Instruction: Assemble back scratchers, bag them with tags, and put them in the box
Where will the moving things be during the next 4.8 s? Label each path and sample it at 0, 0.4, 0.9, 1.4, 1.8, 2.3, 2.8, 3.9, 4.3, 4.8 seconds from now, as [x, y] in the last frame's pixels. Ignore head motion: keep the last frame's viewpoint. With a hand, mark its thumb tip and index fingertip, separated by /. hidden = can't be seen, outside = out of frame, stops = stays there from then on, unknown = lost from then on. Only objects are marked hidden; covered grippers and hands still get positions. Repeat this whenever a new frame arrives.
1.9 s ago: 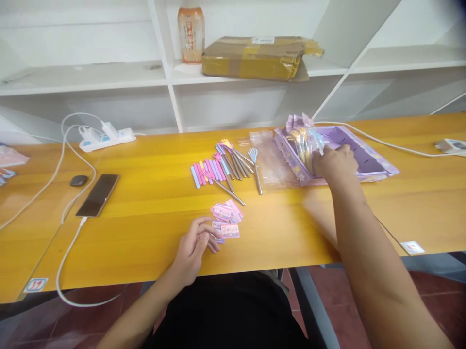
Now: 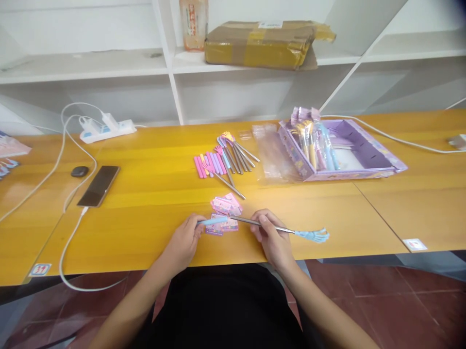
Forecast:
telescopic metal scratcher with blue claw: [280, 229] [277, 231] [271, 236] [261, 227] [255, 230] [246, 233] [246, 235] [248, 232] stops
light blue handle grip: [213, 221] [217, 226] [221, 234] [218, 231] [215, 232] [215, 234] [217, 235] [218, 233] [220, 232] [219, 229]
left hand: [202, 223]/[206, 225] [205, 229]/[213, 225] [208, 235]/[218, 232] [208, 233]/[214, 229] [207, 236]/[212, 232] [208, 238]/[214, 235] [210, 239]/[216, 235] [213, 235]/[217, 232] [212, 236]/[217, 232] [209, 232]/[214, 228]
right hand: [259, 213]/[253, 222] [257, 217]/[252, 228] [253, 223]/[251, 235] [283, 206]/[260, 215] [278, 209]/[253, 218] [259, 215]/[234, 227] [258, 217]/[228, 225] [259, 217]/[232, 228] stops

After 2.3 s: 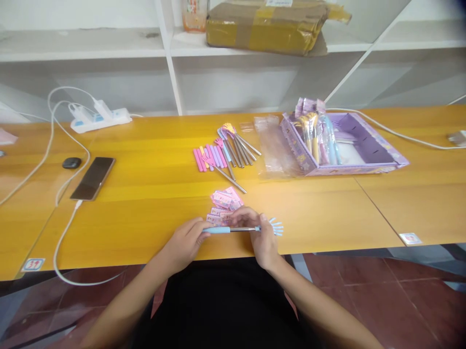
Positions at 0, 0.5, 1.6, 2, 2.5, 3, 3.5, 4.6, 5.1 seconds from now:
telescopic metal scratcher with blue claw: [250, 229] [249, 229] [249, 227] [250, 227] [248, 225] [248, 224] [241, 220] [245, 210] [248, 213]
light blue handle grip: [217, 230] [219, 230] [219, 227] [219, 227] [216, 224] [217, 224] [211, 222] [147, 217] [152, 223]
left hand: [208, 232]/[214, 229] [210, 233]/[215, 230] [212, 230]/[217, 226] [212, 230]/[217, 226] [209, 226]/[214, 222] [209, 226]/[215, 222] [205, 225]/[211, 218] [135, 219]/[145, 216] [155, 225]/[156, 219]
right hand: [261, 210]/[235, 221] [260, 211]/[228, 219] [261, 211]/[233, 222] [261, 211]/[233, 223] [264, 212]/[234, 220] [266, 212]/[239, 222] [258, 219]/[251, 199] [332, 201]/[328, 199] [325, 206]/[325, 206]

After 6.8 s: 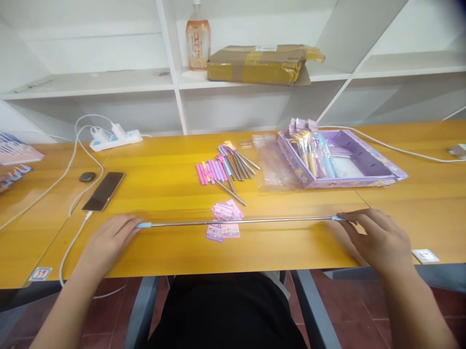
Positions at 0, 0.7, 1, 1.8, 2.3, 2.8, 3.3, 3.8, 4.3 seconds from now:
telescopic metal scratcher with blue claw: [244, 221] [235, 227] [226, 235] [232, 223] [243, 221] [243, 224] [230, 241] [232, 242] [235, 239]
light blue handle grip: [143, 225] [208, 234] [207, 237] [182, 227] [148, 226] [152, 229] [213, 243] [214, 245] [210, 243]
left hand: [139, 229]/[143, 223] [192, 237]/[198, 233] [198, 240]/[204, 234] [169, 229]/[171, 227] [144, 230]/[145, 226] [150, 231]/[150, 228] [209, 245]/[209, 245] [209, 245]/[207, 249] [209, 245]/[212, 240]
right hand: [333, 218]/[339, 218] [270, 221]/[265, 223] [243, 232]/[240, 237] [287, 221]/[284, 223] [333, 220]/[336, 219] [331, 218]/[331, 218] [249, 238]/[247, 247] [255, 240]/[250, 249] [259, 241]/[257, 234]

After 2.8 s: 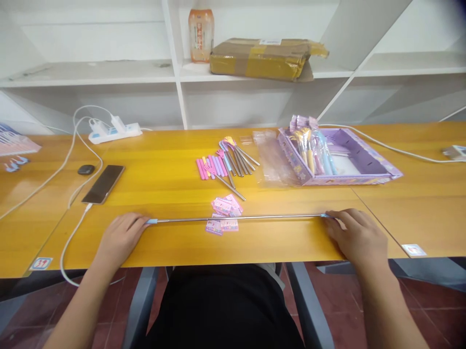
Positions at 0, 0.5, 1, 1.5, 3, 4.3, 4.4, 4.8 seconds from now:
telescopic metal scratcher with blue claw: [241, 218] [228, 234] [230, 235] [233, 232] [212, 207] [229, 214] [267, 204] [222, 233]
light blue handle grip: [151, 222] [212, 235] [213, 238] [209, 236] [196, 223] [213, 233] [232, 223] [242, 238]
clear plastic bag: hidden hidden hidden hidden hidden [186, 218] [160, 207] [136, 210]
left hand: [149, 224]/[150, 221] [208, 238]/[208, 237] [208, 238]/[206, 241] [208, 238]/[211, 232] [195, 226]/[199, 213] [208, 245]/[213, 251] [192, 228]/[200, 232] [164, 210]/[174, 205]
right hand: [326, 213]/[327, 213] [248, 231]/[245, 240] [253, 233]/[248, 242] [256, 234]/[255, 227] [284, 166]/[285, 168] [223, 224]/[219, 230] [248, 215]/[239, 218] [242, 241]/[232, 232]

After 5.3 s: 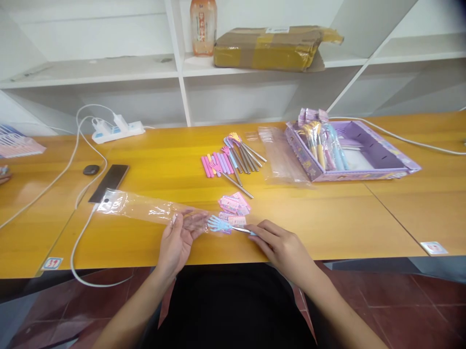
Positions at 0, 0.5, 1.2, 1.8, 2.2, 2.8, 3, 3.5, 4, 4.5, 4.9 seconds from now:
telescopic metal scratcher with blue claw: [234, 228] [236, 228] [213, 226] [188, 220] [189, 206] [201, 208] [203, 210] [201, 214] [210, 214] [223, 239] [210, 263]
light blue handle grip: [253, 234] [256, 233] [244, 239] [218, 240] [205, 228] [214, 234] [216, 237] [218, 240] [222, 244] [222, 271] [217, 296]
clear plastic bag: [157, 210] [155, 211] [163, 211] [178, 213] [193, 215] [198, 207] [199, 205] [195, 206] [205, 209] [222, 234] [213, 265]
left hand: [183, 211]/[192, 211] [194, 218]/[196, 215] [191, 216]/[193, 214] [213, 239]/[217, 238] [213, 235]/[215, 237] [220, 244]/[226, 247] [226, 256]/[227, 248] [225, 253]/[229, 248] [225, 253]/[225, 252] [216, 245]/[220, 239] [205, 212]/[204, 221]
right hand: [254, 237]/[242, 227] [257, 236]/[245, 227] [248, 246]/[242, 231] [229, 260]/[241, 251] [224, 275]/[224, 249] [226, 254]/[226, 253] [226, 252]/[228, 252] [225, 250]/[227, 242] [227, 251]/[234, 255] [229, 283]/[229, 288] [231, 257]/[234, 259]

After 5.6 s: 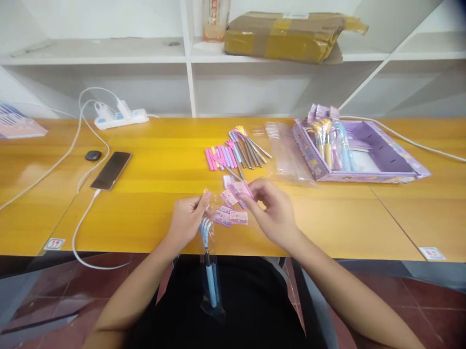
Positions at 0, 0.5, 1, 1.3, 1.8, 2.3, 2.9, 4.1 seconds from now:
telescopic metal scratcher with blue claw: [208, 255] [218, 243] [217, 244] [217, 244] [218, 243] [217, 243] [216, 241] [223, 243]
light blue handle grip: [211, 286] [216, 268] [216, 270] [215, 270] [215, 270] [215, 269] [214, 268] [220, 272]
clear plastic bag: [210, 258] [218, 244] [217, 245] [217, 244] [217, 243] [216, 243] [216, 242] [221, 248]
pink paper tag: [240, 190] [221, 188] [221, 186] [221, 187] [220, 194] [218, 195] [218, 196] [223, 200]
left hand: [210, 193]/[208, 215] [219, 203]/[221, 199] [218, 205]/[222, 196] [220, 206]/[225, 199] [219, 206]/[224, 197] [219, 206]/[222, 197] [215, 208]/[209, 183] [215, 203]/[215, 203]
right hand: [238, 196]/[243, 201] [227, 190]/[226, 193] [228, 183]/[229, 188] [226, 184]/[231, 190] [225, 189]/[230, 190] [224, 190]/[222, 191] [223, 185]/[224, 190] [220, 200]/[222, 204]

